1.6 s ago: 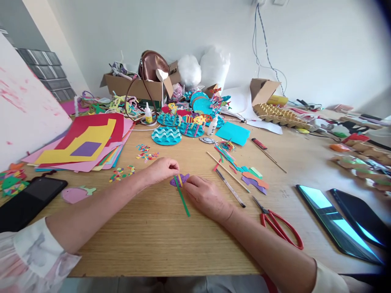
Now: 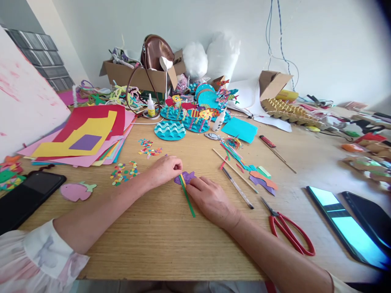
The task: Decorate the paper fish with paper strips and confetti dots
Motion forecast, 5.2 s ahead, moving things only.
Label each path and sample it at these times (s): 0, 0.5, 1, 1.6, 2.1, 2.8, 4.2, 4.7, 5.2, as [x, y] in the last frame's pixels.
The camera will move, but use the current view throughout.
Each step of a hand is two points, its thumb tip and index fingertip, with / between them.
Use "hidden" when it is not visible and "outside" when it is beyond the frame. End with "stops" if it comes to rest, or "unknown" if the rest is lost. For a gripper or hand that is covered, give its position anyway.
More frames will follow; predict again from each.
wooden skewer: [235, 171] [235, 171] [235, 171] [235, 171] [235, 171] [238, 170] [257, 265] [233, 157] [209, 148]
left hand: [179, 171]/[180, 173] [179, 171]/[180, 173] [179, 170]/[180, 173] [179, 170]/[180, 173] [179, 170]/[179, 174] [181, 171]/[180, 174] [216, 190]/[215, 194] [175, 209]/[187, 215] [185, 208]/[188, 202]
right hand: [190, 191]/[189, 193] [190, 192]/[190, 193] [189, 192]/[189, 193] [190, 192]/[189, 193] [190, 193]/[189, 194] [239, 175]/[235, 177] [226, 215]/[209, 205] [217, 159]/[215, 162] [195, 166]/[196, 164]

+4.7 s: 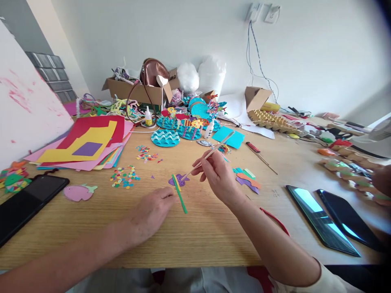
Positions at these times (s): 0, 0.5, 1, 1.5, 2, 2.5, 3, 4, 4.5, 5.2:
wooden skewer: [209, 154] [194, 149] [188, 154] [185, 151] [179, 150] [182, 150] [185, 152] [190, 149] [191, 152] [252, 184]
left hand: [169, 204]/[179, 210] [177, 204]/[181, 199] [178, 204]/[182, 199] [177, 203]/[182, 198] [177, 204]/[182, 198] [177, 204]/[183, 197] [174, 202]/[182, 199] [170, 171]/[175, 173] [170, 174]/[175, 174] [170, 172]/[175, 169]
right hand: [202, 158]/[201, 162] [186, 166]/[186, 164] [184, 167]/[184, 166] [183, 164]/[182, 161] [179, 159]/[177, 156] [181, 161]/[179, 158] [183, 163]/[182, 161] [184, 164]/[183, 163] [184, 169]/[183, 168] [230, 181]/[223, 174]

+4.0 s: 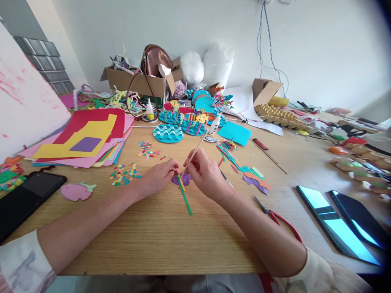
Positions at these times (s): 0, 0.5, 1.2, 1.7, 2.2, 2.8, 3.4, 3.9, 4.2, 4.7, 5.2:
wooden skewer: [199, 147] [200, 152] [284, 196] [243, 218] [208, 247] [199, 239] [255, 189] [248, 188] [251, 183] stops
yellow confetti dot: hidden hidden hidden hidden hidden hidden hidden [198, 177] [202, 178] [197, 180] [191, 183]
left hand: [174, 170]/[179, 172] [173, 173]/[179, 173] [174, 171]/[179, 168] [184, 176]/[182, 173] [202, 232]/[217, 233] [192, 219]/[210, 215] [199, 179]/[198, 181] [193, 168]/[194, 175] [198, 171]/[200, 177] [194, 175]/[196, 180] [197, 186]/[193, 182]
right hand: [190, 163]/[188, 162] [190, 169]/[188, 168] [244, 185]/[236, 177] [240, 182]/[236, 178] [240, 214]/[243, 220] [208, 242]/[202, 244] [245, 195]/[244, 201] [247, 195]/[250, 201] [238, 187]/[236, 192] [203, 186]/[198, 186] [194, 186]/[194, 188]

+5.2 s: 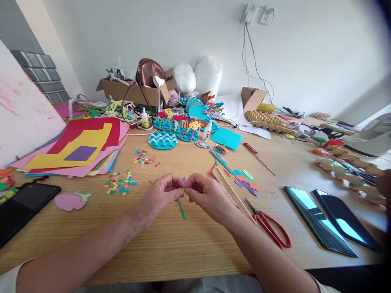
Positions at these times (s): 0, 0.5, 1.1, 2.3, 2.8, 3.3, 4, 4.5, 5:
left hand: [189, 190]/[185, 187] [157, 181]/[154, 181] [122, 175]/[124, 177] [163, 170]/[166, 165] [167, 173]/[170, 169] stops
right hand: [187, 190]/[187, 192] [180, 192]/[178, 192] [223, 193]/[222, 196] [220, 153]/[219, 154] [230, 161]/[227, 163] [223, 161]/[221, 162] [222, 158]/[219, 158] [223, 156]/[221, 157] [225, 160]/[224, 162]

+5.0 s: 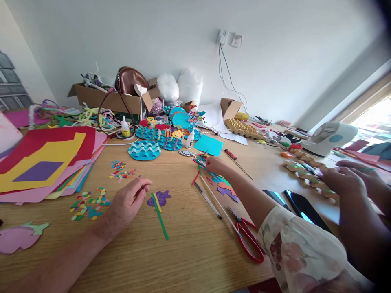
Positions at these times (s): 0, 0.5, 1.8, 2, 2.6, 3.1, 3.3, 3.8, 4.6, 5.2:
short green paper strip: hidden hidden hidden hidden hidden [186, 187] [184, 189] [177, 191] [161, 198] [160, 198]
left hand: [146, 189]/[151, 185] [146, 190]/[151, 186] [146, 190]/[151, 187] [145, 190]/[151, 187] [148, 189]/[153, 184] [183, 180]/[180, 184] [180, 182]/[177, 186] [177, 186]/[171, 190] [158, 191]/[158, 193] [156, 191]/[157, 193]
right hand: [207, 168]/[207, 170] [209, 167]/[207, 167] [206, 168]/[205, 170] [207, 168]/[206, 170] [209, 165]/[207, 162] [185, 188]/[185, 179] [185, 186]/[186, 181] [183, 198]/[177, 199] [165, 205]/[162, 208] [164, 206]/[162, 209]

